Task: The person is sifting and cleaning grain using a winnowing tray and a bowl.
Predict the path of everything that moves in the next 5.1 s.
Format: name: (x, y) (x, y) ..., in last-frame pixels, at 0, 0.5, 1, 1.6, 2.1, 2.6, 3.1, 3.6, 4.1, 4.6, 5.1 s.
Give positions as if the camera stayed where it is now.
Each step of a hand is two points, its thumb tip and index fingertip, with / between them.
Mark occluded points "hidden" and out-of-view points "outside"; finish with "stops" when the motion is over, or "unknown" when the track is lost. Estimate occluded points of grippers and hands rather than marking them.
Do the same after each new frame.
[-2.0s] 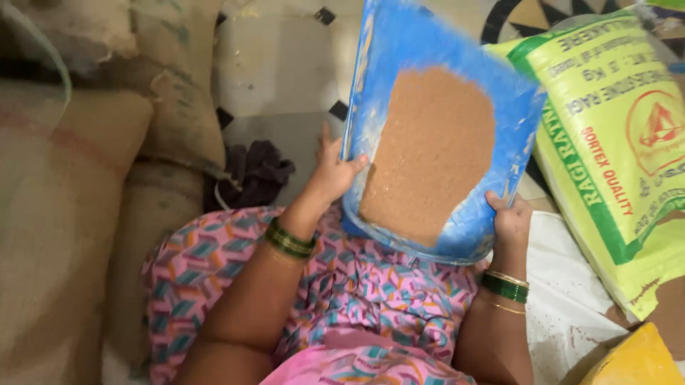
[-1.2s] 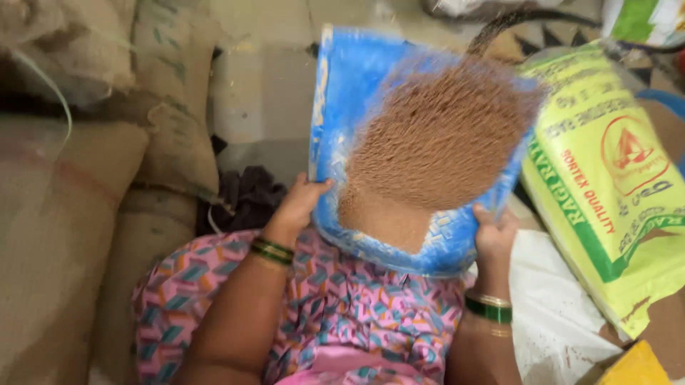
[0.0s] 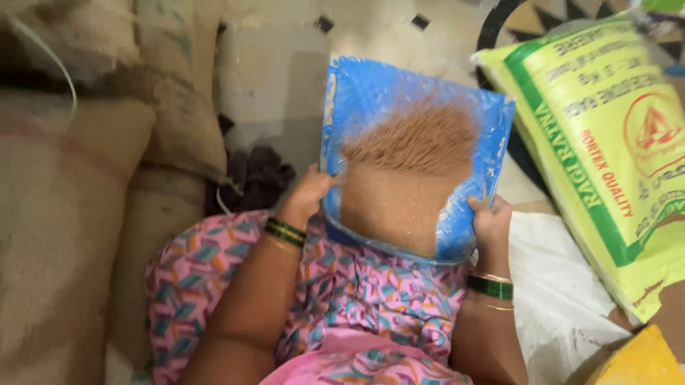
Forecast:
blue winnowing tray: (412, 166) (410, 165) (434, 131) (404, 165) (426, 142) (451, 117) (423, 144) (430, 143) (433, 135) (406, 166) (411, 160)
left hand: (341, 176)/(344, 165) (331, 190)/(334, 180) (339, 165)/(342, 150) (339, 188)/(337, 174) (330, 180)/(331, 167) (344, 163)/(346, 148) (337, 179)/(333, 160) (356, 167)/(357, 150) (355, 161)/(357, 146) (338, 180)/(338, 170) (341, 169)/(341, 158)
right hand: (475, 197)/(476, 193) (475, 209)/(478, 199) (494, 193)/(498, 186) (468, 207)/(467, 201) (491, 202)/(490, 196) (516, 188)/(524, 173) (485, 197)/(486, 188) (485, 190)/(483, 184) (499, 180)/(499, 173) (473, 199)/(472, 193) (479, 188)/(482, 183)

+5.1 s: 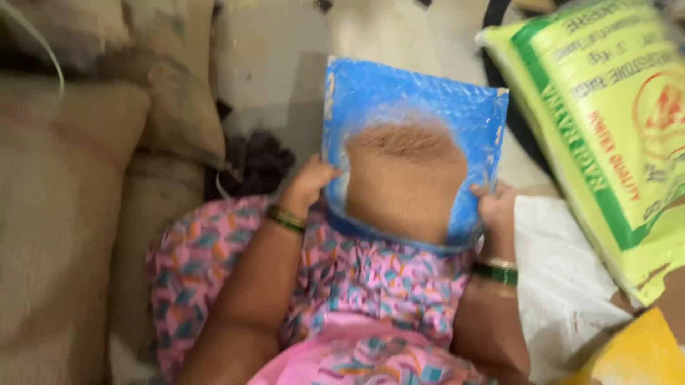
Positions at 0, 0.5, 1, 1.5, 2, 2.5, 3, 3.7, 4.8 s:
blue winnowing tray: (409, 158) (408, 164) (413, 156) (441, 120) (437, 142) (434, 143) (426, 129) (438, 137) (445, 134)
left hand: (341, 169)/(341, 159) (341, 184)/(344, 172) (336, 185)/(335, 171) (346, 164)/(347, 145) (346, 181)/(342, 159) (366, 175)/(358, 150) (355, 159)/(350, 138) (341, 183)/(339, 163) (345, 176)/(345, 159)
right hand: (476, 184)/(479, 179) (475, 193)/(476, 190) (480, 201)/(482, 196) (502, 183)/(507, 171) (496, 197)/(498, 184) (483, 193)/(482, 188) (495, 175)/(497, 168) (500, 197)/(507, 183) (506, 191)/(508, 178)

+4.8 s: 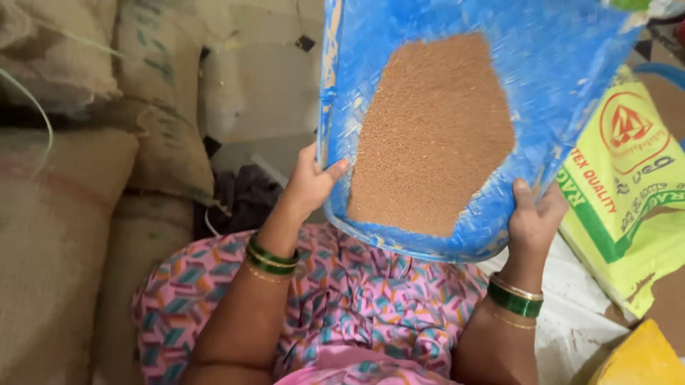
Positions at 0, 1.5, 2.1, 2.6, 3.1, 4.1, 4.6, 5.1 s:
blue winnowing tray: (452, 120) (416, 155) (429, 130) (414, 150) (404, 175) (408, 186) (416, 164) (476, 121)
left hand: (345, 162)/(346, 144) (345, 171)/(346, 159) (353, 145)/(351, 132) (344, 165)/(344, 154) (340, 176)/(346, 170) (340, 185)/(347, 180) (332, 181)/(333, 171) (337, 151)/(339, 133)
right hand: (512, 182)/(515, 168) (480, 186)/(481, 183) (494, 169)/(494, 165) (477, 178)/(478, 175) (479, 194)/(479, 193) (481, 207)/(481, 205) (494, 212)/(493, 213) (534, 197)/(542, 182)

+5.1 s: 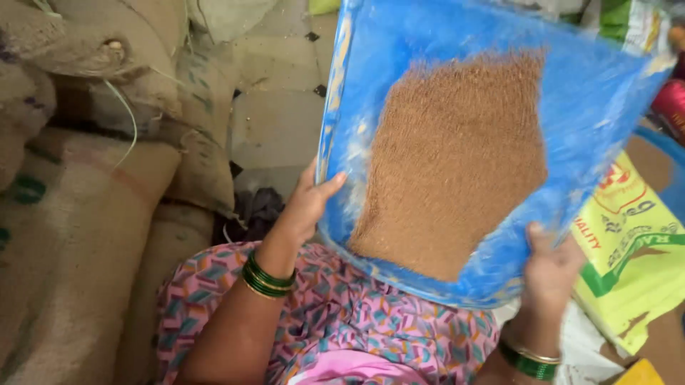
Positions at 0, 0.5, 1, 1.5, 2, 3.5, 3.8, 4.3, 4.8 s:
blue winnowing tray: (466, 152) (435, 170) (432, 168) (425, 166) (404, 200) (419, 178) (423, 179) (411, 203) (411, 204)
left hand: (344, 176)/(346, 161) (350, 195)/(352, 184) (365, 186)/(360, 164) (355, 179)/(359, 169) (341, 211)/(343, 206) (343, 214)/(345, 198) (355, 198)/(355, 185) (348, 214)/(352, 204) (345, 215)/(350, 207)
right hand: (522, 220)/(529, 207) (496, 225)/(498, 216) (484, 221)/(482, 219) (495, 211)/(493, 207) (474, 229)/(472, 227) (497, 231)/(497, 221) (487, 223)/(484, 222) (481, 226)/(479, 225) (484, 229)/(485, 228)

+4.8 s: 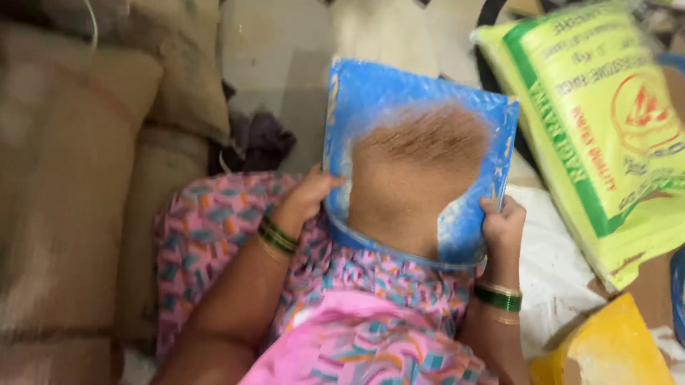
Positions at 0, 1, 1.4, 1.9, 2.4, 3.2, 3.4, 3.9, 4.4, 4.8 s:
blue winnowing tray: (415, 169) (411, 184) (428, 177) (413, 198) (412, 198) (408, 194) (408, 192) (410, 197) (418, 195) (416, 190)
left hand: (345, 176)/(350, 167) (339, 185)/(347, 176) (345, 182)/(354, 173) (351, 167)/(352, 159) (355, 166)/(348, 151) (356, 166)/(355, 155) (356, 166)/(356, 154) (356, 168)/(353, 155) (353, 158)/(354, 141) (348, 162)/(355, 146)
right hand: (487, 199)/(487, 197) (485, 218)/(484, 220) (505, 227)/(500, 228) (495, 233)/(507, 237) (391, 161)/(374, 153) (399, 129)/(382, 115) (398, 126)/(381, 114) (395, 124)/(379, 121) (424, 290)/(411, 289) (440, 179)/(422, 153)

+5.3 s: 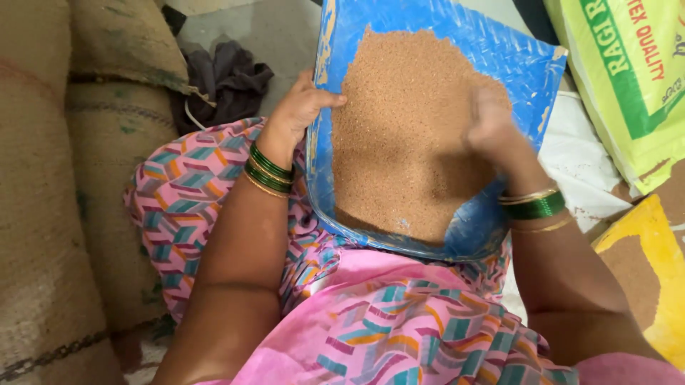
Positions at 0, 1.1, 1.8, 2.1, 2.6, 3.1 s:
left hand: (342, 98)/(346, 74) (345, 86)/(348, 66) stops
right hand: (478, 120)/(478, 96) (475, 78)/(473, 69) (498, 58)/(475, 68) (452, 92)/(449, 98) (466, 145)/(459, 139) (454, 228)/(442, 231)

